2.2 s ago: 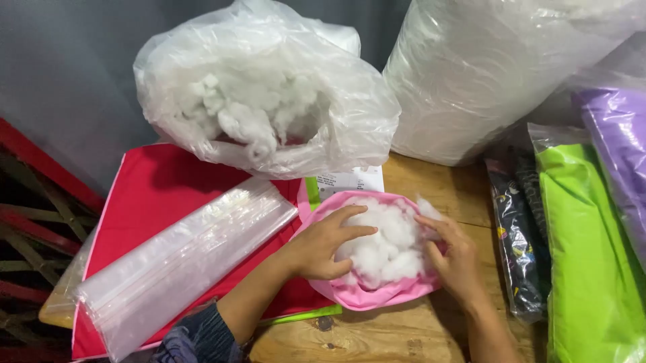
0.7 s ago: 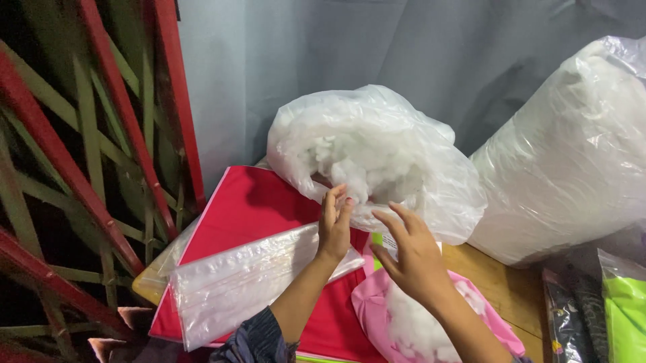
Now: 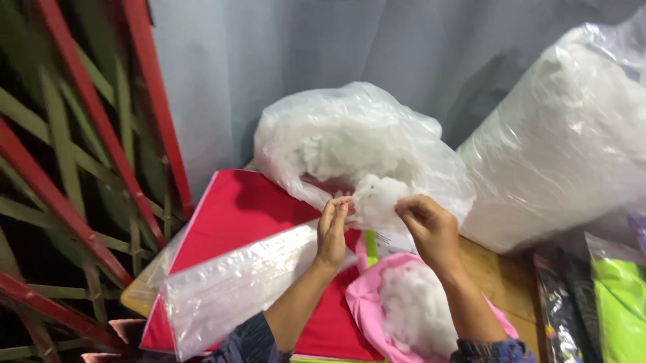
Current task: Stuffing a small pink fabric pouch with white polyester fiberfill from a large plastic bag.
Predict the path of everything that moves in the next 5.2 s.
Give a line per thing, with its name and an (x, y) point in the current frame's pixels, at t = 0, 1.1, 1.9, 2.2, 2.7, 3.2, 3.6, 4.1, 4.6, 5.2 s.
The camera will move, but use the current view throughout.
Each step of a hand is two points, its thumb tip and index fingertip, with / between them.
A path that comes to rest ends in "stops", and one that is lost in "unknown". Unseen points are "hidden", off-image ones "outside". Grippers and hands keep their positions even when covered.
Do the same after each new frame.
clump of white fiberfill: (381, 202) (409, 268) (413, 275) (410, 278) (429, 280) (438, 299) (439, 312) (434, 316) (439, 296) (417, 314)
left hand: (344, 204)/(351, 199) (405, 279)/(418, 279) (404, 278)/(409, 277) (410, 266)/(408, 278) (408, 273)/(396, 282) (409, 287)/(424, 287) (441, 327)/(446, 295) (436, 316)/(439, 311) (418, 283)/(414, 279) (403, 309)/(396, 302)
right hand: (399, 211)/(397, 205) (428, 294)/(425, 275) (439, 286)/(437, 278) (424, 293)/(422, 275) (465, 286)/(461, 277) (467, 299)/(461, 288) (446, 322)/(441, 299) (434, 329)/(441, 296) (505, 310)/(515, 302) (435, 324)/(434, 303)

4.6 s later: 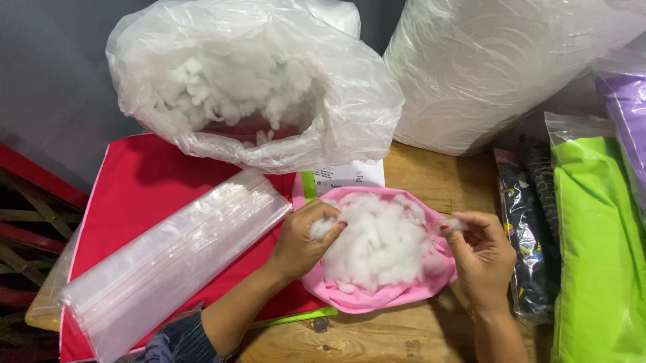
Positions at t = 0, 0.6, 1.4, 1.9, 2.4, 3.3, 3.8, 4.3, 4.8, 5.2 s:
clump of white fiberfill: (368, 234) (363, 249) hidden hidden hidden hidden hidden hidden hidden hidden
left hand: (344, 225)/(338, 222) (346, 249)/(340, 242) (352, 239)/(358, 221) (359, 260)/(369, 217) (343, 234)/(347, 207) (347, 231)/(351, 216) (338, 262)/(361, 227) (397, 255)/(417, 247) (373, 257)/(379, 240) (365, 220)/(370, 205)
right hand: (447, 229)/(458, 219) (386, 253)/(383, 232) (386, 251)/(389, 222) (385, 258)/(376, 250) (446, 231)/(445, 227) (445, 247)/(442, 248) (406, 243)/(395, 220) (431, 269)/(424, 247) (387, 254)/(384, 233) (437, 234)/(430, 212)

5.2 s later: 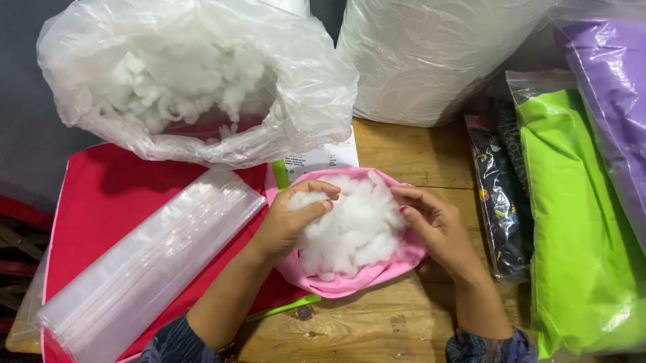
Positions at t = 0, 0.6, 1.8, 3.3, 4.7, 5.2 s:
left hand: (330, 204)/(335, 188) (305, 220)/(322, 190) (321, 225)/(329, 211) (303, 202)/(297, 196) (331, 221)/(326, 207) (316, 216)/(313, 191)
right hand: (404, 209)/(396, 188) (400, 229)/(397, 223) (382, 216)/(380, 209) (396, 202)/(402, 196) (369, 223)/(371, 215) (386, 216)/(382, 209)

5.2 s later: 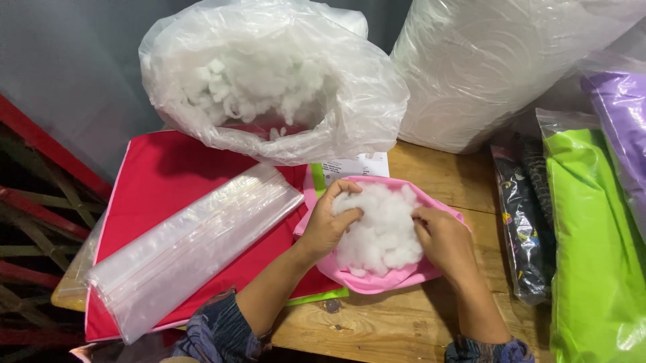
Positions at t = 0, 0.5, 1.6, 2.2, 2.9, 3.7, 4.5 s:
left hand: (360, 212)/(359, 190) (369, 223)/(372, 206) (354, 226)/(364, 195) (376, 233)/(374, 206) (363, 220)/(369, 194) (370, 227)/(376, 215) (355, 200)/(356, 191)
right hand: (417, 225)/(413, 219) (392, 231)/(389, 224) (399, 231)/(397, 225) (381, 239)/(380, 215) (446, 208)/(445, 202) (379, 239)/(380, 226) (463, 203)/(469, 200)

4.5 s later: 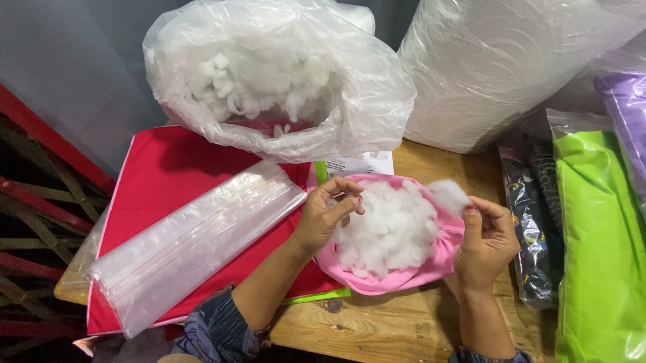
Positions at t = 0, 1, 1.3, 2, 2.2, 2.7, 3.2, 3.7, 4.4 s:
left hand: (358, 199)/(359, 190) (375, 217)/(378, 193) (362, 206)/(379, 185) (365, 224)/(369, 180) (361, 212)/(361, 178) (353, 211)/(369, 189) (389, 234)/(391, 227) (346, 186)/(342, 184) (375, 253)/(374, 219)
right hand: (470, 203)/(476, 199) (381, 233)/(378, 209) (390, 240)/(399, 213) (419, 218)/(416, 214) (420, 216)/(415, 205) (374, 249)/(370, 240) (400, 252)/(411, 221) (494, 221)/(503, 224) (378, 238)/(382, 208)

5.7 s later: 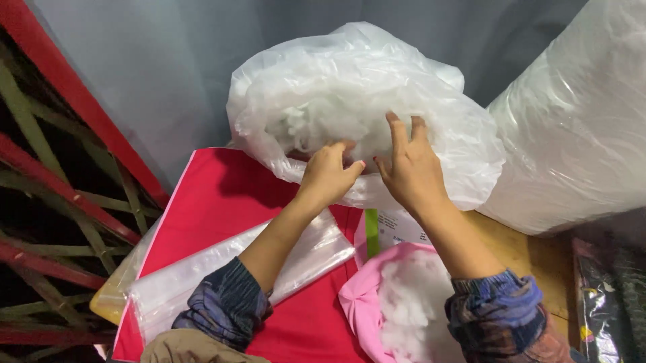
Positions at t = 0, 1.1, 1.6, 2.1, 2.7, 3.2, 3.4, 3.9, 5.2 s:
small tuft of white fiberfill: hidden hidden (380, 169) (389, 170) (440, 272) (457, 295) (439, 296) (445, 310) (410, 309)
left hand: (363, 165)/(354, 145) (347, 156)/(348, 149) (356, 200)/(357, 179) (370, 183)/(367, 165) (432, 266)/(443, 241) (457, 300)/(463, 275) (442, 306)/(443, 291) (456, 335)/(436, 332) (385, 314)/(397, 303)
right hand: (380, 160)/(391, 115) (365, 151)/(362, 139) (380, 196)/(381, 180) (401, 186)/(404, 180) (458, 288)/(459, 272) (472, 317)/(495, 298) (482, 317)/(494, 307) (463, 332)/(470, 317) (421, 325)/(420, 295)

